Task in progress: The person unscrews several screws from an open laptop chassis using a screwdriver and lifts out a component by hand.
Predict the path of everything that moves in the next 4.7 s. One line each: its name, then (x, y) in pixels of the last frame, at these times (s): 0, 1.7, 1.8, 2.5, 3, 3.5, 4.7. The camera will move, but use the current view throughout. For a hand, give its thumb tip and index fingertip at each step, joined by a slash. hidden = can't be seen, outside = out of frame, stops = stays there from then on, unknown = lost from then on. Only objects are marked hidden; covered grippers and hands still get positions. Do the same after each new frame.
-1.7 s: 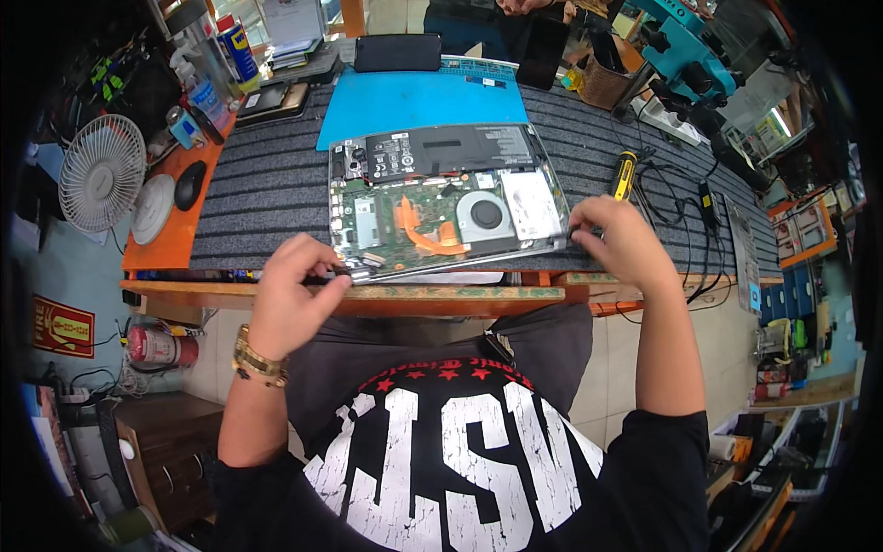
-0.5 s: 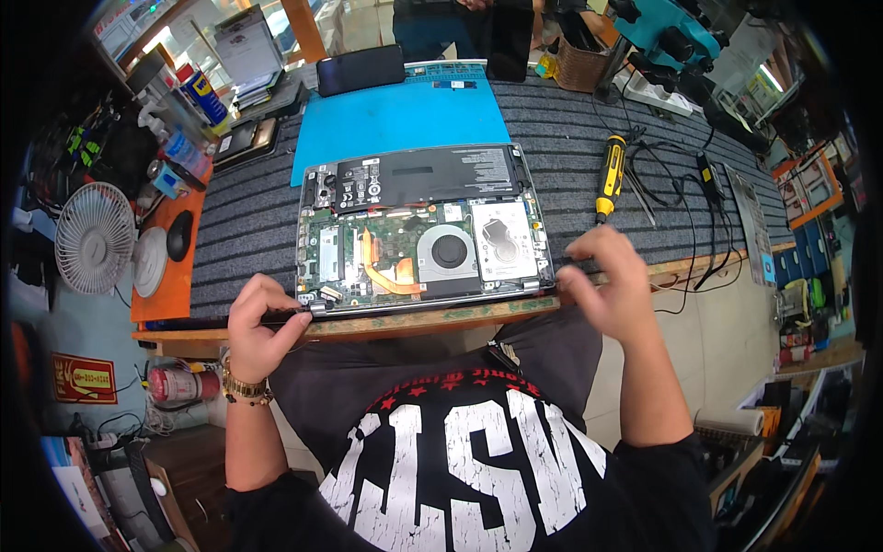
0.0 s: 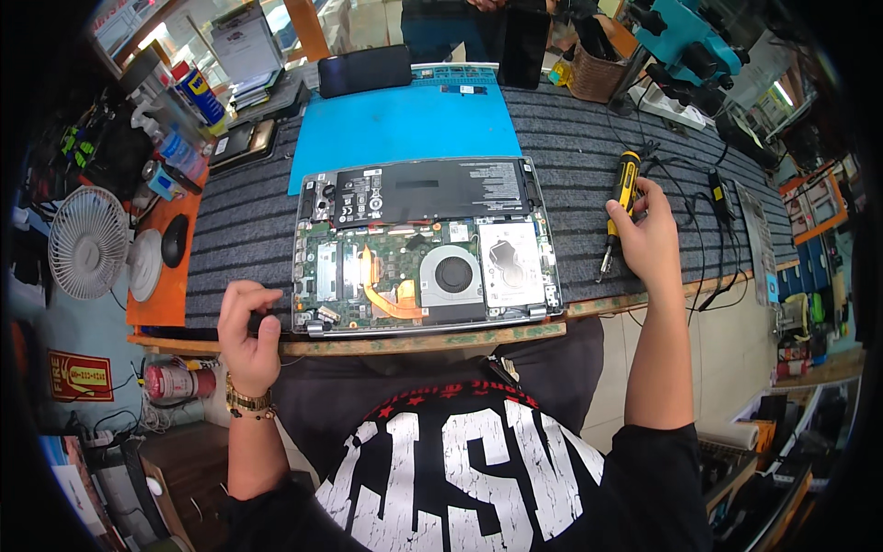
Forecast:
yellow and black electric screwdriver: (621, 204) (671, 195) (672, 195) (564, 139) (609, 154) (630, 185) (540, 137)
left hand: (280, 315)/(278, 298) (300, 315)/(288, 294) (300, 316)/(288, 294) (302, 313)/(288, 295) (312, 299)/(305, 286) (415, 238)/(414, 230) (315, 133)/(305, 127)
right hand: (615, 205)/(640, 184) (690, 167)/(675, 175) (688, 165)/(676, 174) (528, 125)/(550, 117) (605, 111)/(605, 117) (644, 139)/(640, 141) (499, 136)/(521, 126)

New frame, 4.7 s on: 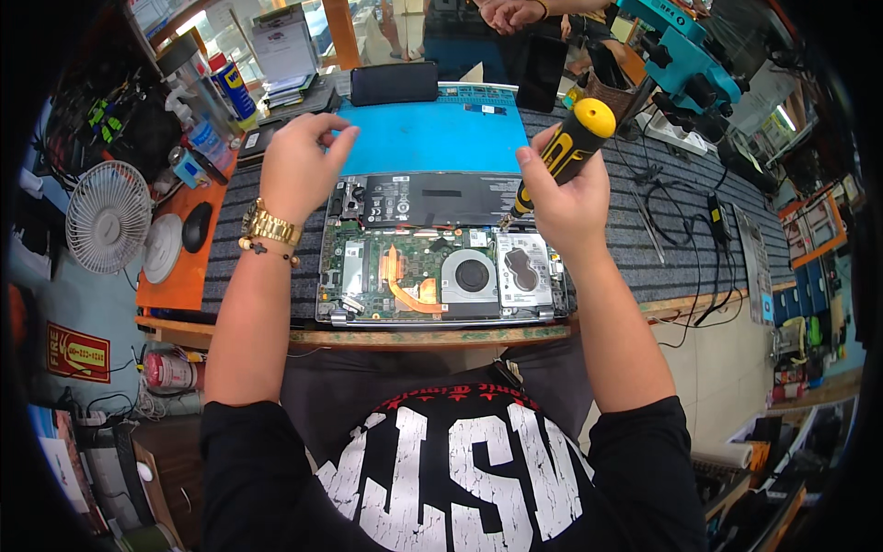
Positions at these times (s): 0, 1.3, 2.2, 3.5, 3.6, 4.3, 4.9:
yellow and black electric screwdriver: (561, 156) (556, 149) (618, 146) (598, 150) (598, 150) (600, 149) (637, 159)
left hand: (356, 135)/(345, 128) (482, 319)/(472, 251) (512, 212)/(503, 203) (497, 205)/(486, 209) (499, 203)/(486, 209) (494, 198)/(493, 201) (508, 207)/(507, 205)
right hand: (525, 152)/(544, 146) (517, 143)/(537, 137) (612, 113)/(620, 115) (563, 142)/(582, 138) (565, 141)/(583, 138) (566, 140)/(584, 136) (636, 129)/(638, 131)

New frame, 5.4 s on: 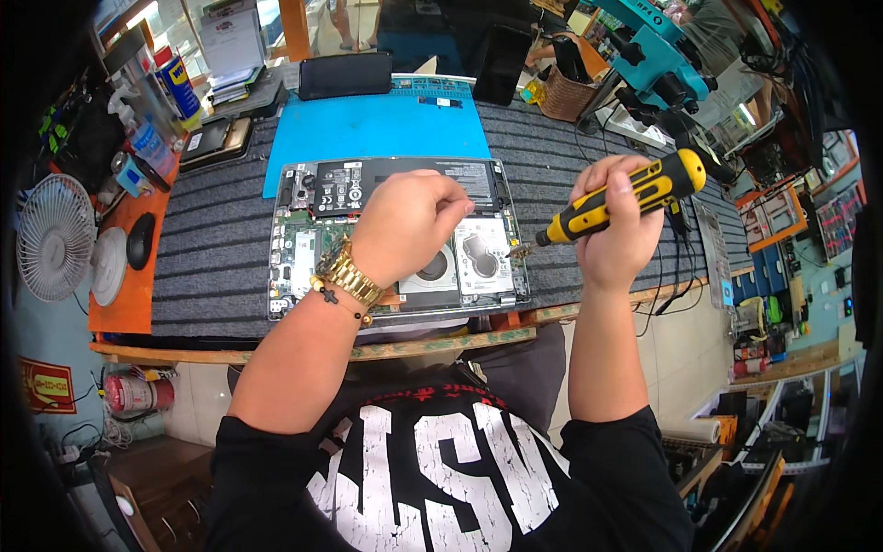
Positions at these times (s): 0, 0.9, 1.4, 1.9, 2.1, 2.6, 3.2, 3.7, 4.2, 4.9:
yellow and black electric screwdriver: (617, 200) (598, 222) (597, 217) (598, 218) (601, 218) (603, 218) (636, 193) (590, 186) (567, 206) (576, 208)
left hand: (469, 208)/(461, 207) (466, 208)/(457, 207) (470, 200)/(451, 212) (464, 201)/(454, 201) (467, 207)/(462, 205) (475, 215)/(469, 211) (496, 232)/(499, 231) (486, 173)/(472, 169) (497, 129)/(493, 127) (490, 118)/(484, 113)
right hand: (617, 175)/(621, 169) (562, 213)/(582, 202) (560, 210)/(581, 199) (564, 210)/(585, 198) (568, 209)/(589, 197) (570, 208)/(590, 197) (668, 169)/(650, 165) (578, 161)/(587, 165) (555, 197)/(577, 187) (533, 279)/(523, 271)

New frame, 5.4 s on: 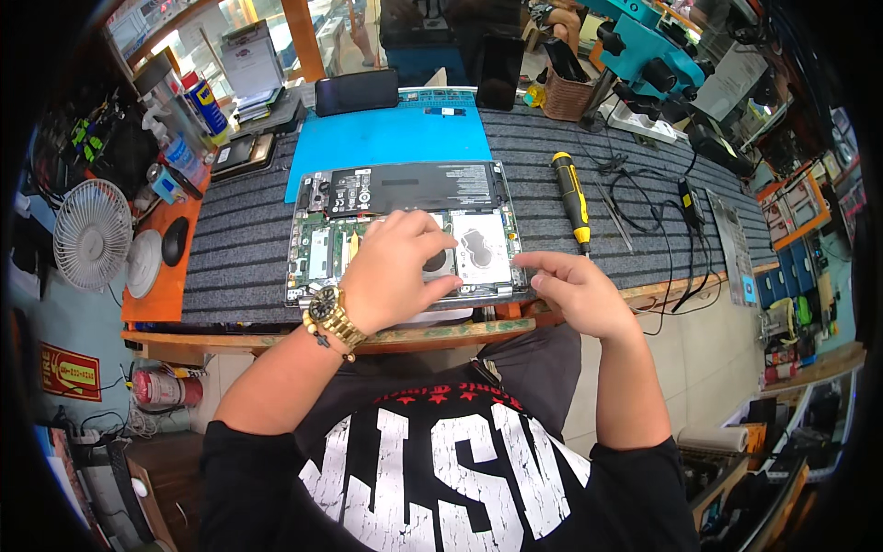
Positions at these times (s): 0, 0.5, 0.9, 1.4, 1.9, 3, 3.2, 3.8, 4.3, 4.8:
left hand: (453, 281)/(452, 250) (465, 288)/(461, 255) (473, 287)/(467, 266) (478, 285)/(476, 275) (476, 289)/(474, 256) (476, 289)/(468, 262) (473, 273)/(463, 253) (491, 201)/(490, 204) stops
right hand: (537, 284)/(521, 269) (541, 270)/(523, 263) (533, 262)/(524, 259) (521, 260)/(522, 253) (511, 257)/(512, 240) (513, 259)/(511, 239) (515, 260)/(511, 239) (519, 257)/(515, 235) (518, 252)/(512, 236) (507, 244)/(506, 244)

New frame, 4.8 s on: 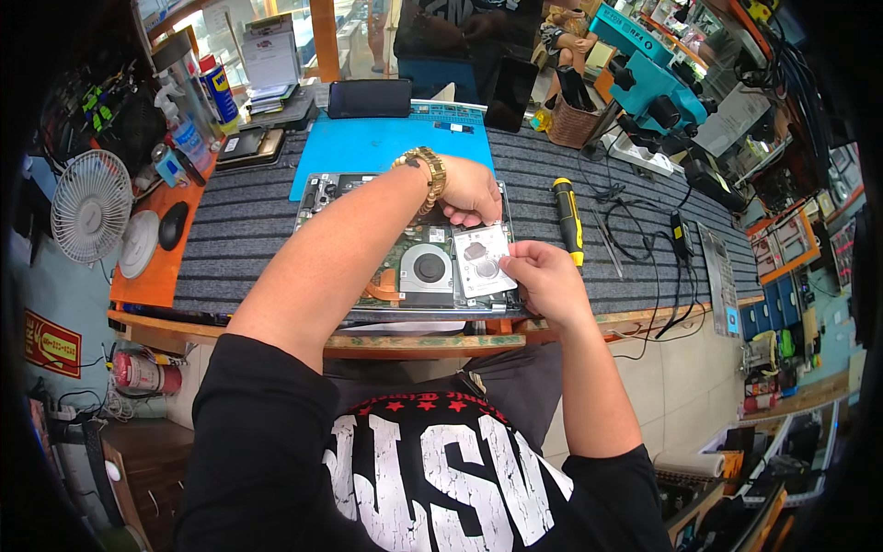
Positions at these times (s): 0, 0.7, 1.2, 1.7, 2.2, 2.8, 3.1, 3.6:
left hand: (492, 224)/(491, 228) (494, 227)/(487, 229) (486, 230)/(490, 229) (483, 241)/(489, 226) (484, 236)/(487, 225) (474, 229)/(456, 229) stops
right hand: (504, 262)/(502, 262) (504, 258)/(503, 266) (509, 255)/(508, 265) (511, 255)/(509, 265) (512, 254)/(510, 265) (516, 249)/(508, 262) stops

